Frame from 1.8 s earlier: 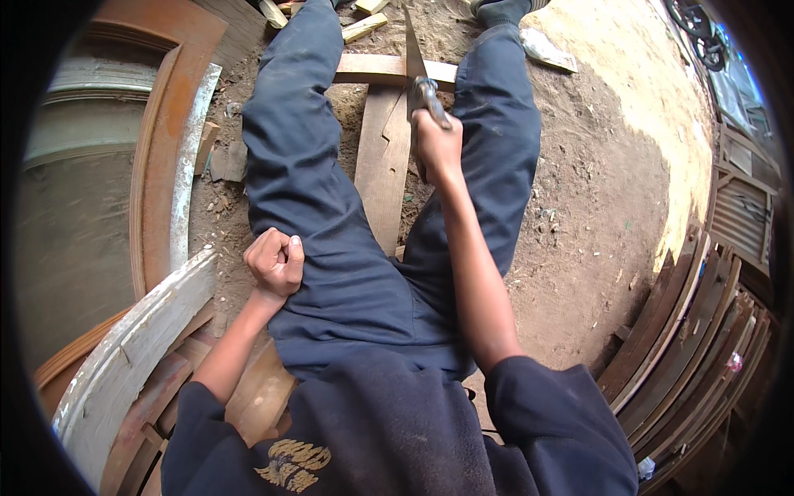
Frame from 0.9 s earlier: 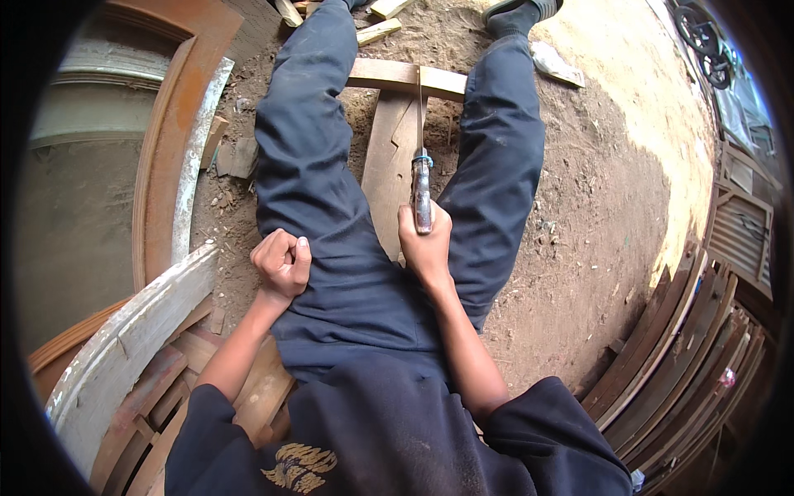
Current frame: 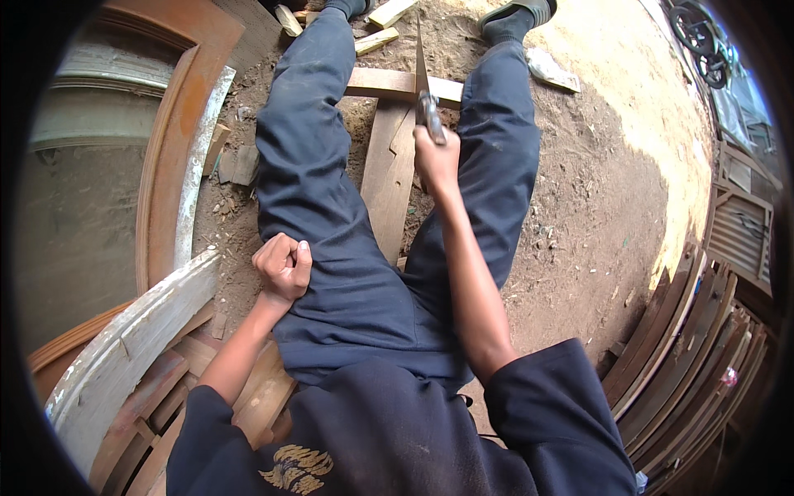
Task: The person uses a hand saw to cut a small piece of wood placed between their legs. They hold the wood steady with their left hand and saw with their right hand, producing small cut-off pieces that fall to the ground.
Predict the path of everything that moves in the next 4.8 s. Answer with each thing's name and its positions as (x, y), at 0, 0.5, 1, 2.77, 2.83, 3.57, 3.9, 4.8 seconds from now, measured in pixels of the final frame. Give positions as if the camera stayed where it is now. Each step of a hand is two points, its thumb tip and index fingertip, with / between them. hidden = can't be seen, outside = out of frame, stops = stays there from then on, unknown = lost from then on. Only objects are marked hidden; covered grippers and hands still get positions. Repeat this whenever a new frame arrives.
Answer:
hand saw: (423, 84) (428, 77) (428, 71) (421, 125) (416, 140) (429, 88) (418, 119) (414, 106)
right hand: (424, 132)/(423, 147) (422, 118)/(422, 134) (420, 111)/(420, 125) (415, 180)/(418, 196) (415, 190)/(419, 206) (434, 121)/(440, 134) (415, 169)/(421, 185) (417, 155)/(420, 169)

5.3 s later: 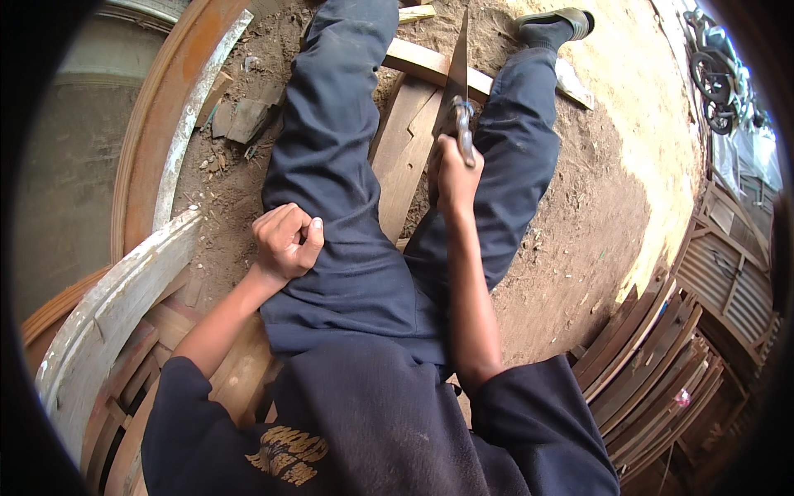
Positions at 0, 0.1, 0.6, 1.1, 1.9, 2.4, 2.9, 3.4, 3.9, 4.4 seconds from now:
hand saw: (457, 91) (447, 129) (455, 102) (459, 86) (462, 102) (464, 92) (464, 93) (461, 103) (465, 101) (461, 82)
left hand: (315, 217)/(301, 234) (318, 218)/(304, 233) (326, 216)/(313, 231) (324, 215)/(311, 230) (448, 199)/(428, 164) (467, 171)/(439, 149) (478, 169)/(444, 145) (473, 168)/(469, 159) (473, 162)/(470, 154) (473, 147)/(463, 146)
right hand: (443, 141)/(445, 157) (431, 185)/(433, 203) (440, 152)/(441, 167) (445, 138)/(445, 152) (442, 149)/(438, 163) (445, 138)/(441, 154) (445, 139)/(456, 140) (445, 141)/(443, 158) (449, 140)/(445, 156) (445, 119)/(440, 135)

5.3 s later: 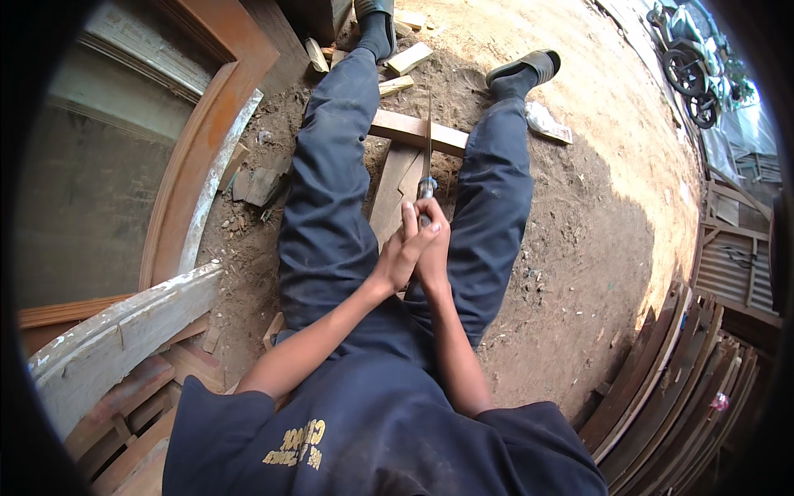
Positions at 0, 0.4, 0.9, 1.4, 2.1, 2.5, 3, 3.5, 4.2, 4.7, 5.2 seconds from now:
hand saw: (427, 166) (431, 175) (428, 165) (426, 158) (438, 148) (433, 160) (430, 166) (427, 167) (431, 134) (429, 141) (427, 145)
left hand: (435, 222)/(425, 214) (459, 233)/(436, 214) (444, 230)/(432, 220) (443, 214)/(429, 201) (479, 208)/(436, 196) (467, 218)/(430, 203) (455, 213)/(443, 203) (447, 221)/(432, 205) (454, 178)/(445, 189) (453, 196)/(448, 197) (448, 197)/(445, 190)
right hand: (408, 203)/(414, 215) (417, 215)/(420, 228) (414, 208)/(419, 221) (414, 197)/(420, 209) (445, 181)/(447, 191) (438, 198)/(440, 205) (423, 187)/(426, 193) (420, 202)/(423, 208) (426, 161)/(428, 174) (423, 172)/(425, 183) (417, 173)/(420, 178)

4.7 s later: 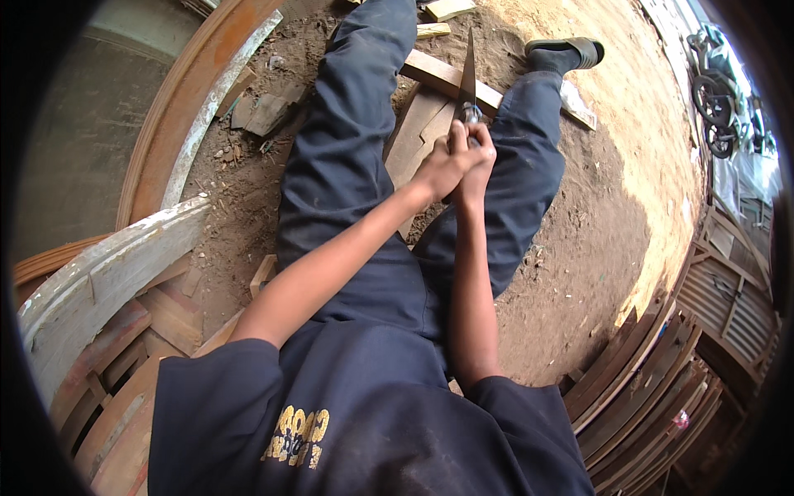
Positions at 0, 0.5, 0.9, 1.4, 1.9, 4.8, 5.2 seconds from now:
hand saw: (468, 92) (464, 95) (458, 111) (465, 114) (465, 110) (469, 95) (479, 94)
left hand: (486, 154)/(475, 154) (481, 154)/(473, 147) (468, 180)/(460, 165) (472, 175)/(462, 168) (471, 168)/(462, 159) unknown
right hand: (455, 123)/(453, 134) (447, 123)/(449, 129) (440, 147)/(441, 161) (450, 153)/(445, 156) (438, 148)/(441, 162) (456, 128)/(457, 144) (456, 118)/(459, 133)

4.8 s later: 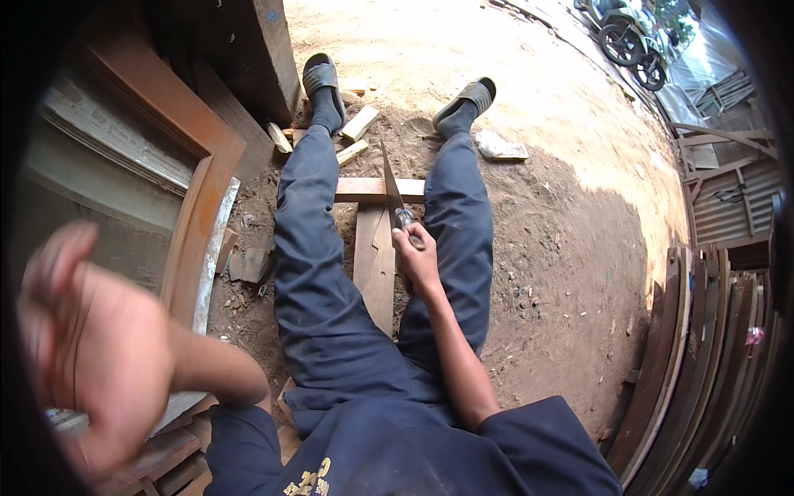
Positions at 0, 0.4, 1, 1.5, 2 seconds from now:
right hand: (396, 231)/(403, 243) (395, 222)/(401, 233) (405, 218)/(410, 229) (409, 217)/(413, 228) (418, 212)/(421, 223)

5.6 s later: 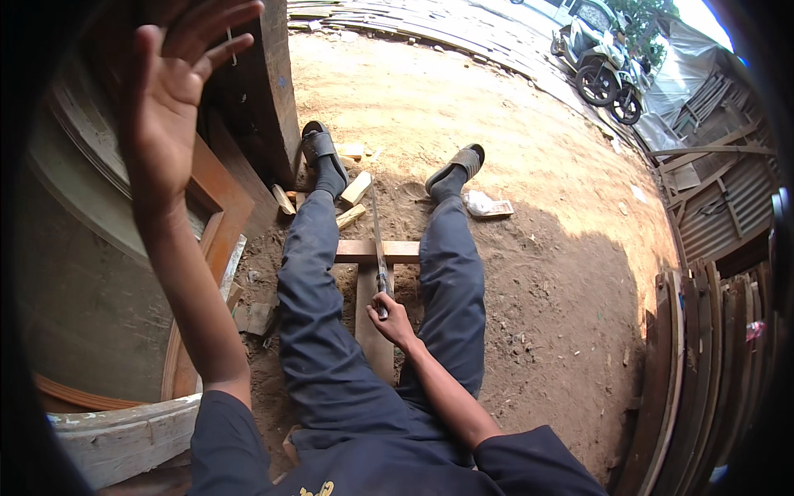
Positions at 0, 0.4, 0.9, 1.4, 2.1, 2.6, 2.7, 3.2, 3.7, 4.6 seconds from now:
hand saw: (380, 258) (383, 254) (378, 255) (387, 251) (389, 251) (392, 271) (391, 276) (390, 295) (395, 295) (396, 277)
left hand: (133, 45)/outside (340, 245)/(310, 217) (329, 254)/(309, 220) (329, 253)/(308, 221) unknown
right hand: (369, 308)/(376, 304) (368, 307)/(374, 301) (367, 307)/(372, 302) (381, 290)/(387, 293) (396, 279)/(404, 279) (403, 302)/(412, 301) (403, 311)/(411, 310) (399, 342)/(402, 336) (420, 329)/(420, 315) (424, 292)/(422, 283)

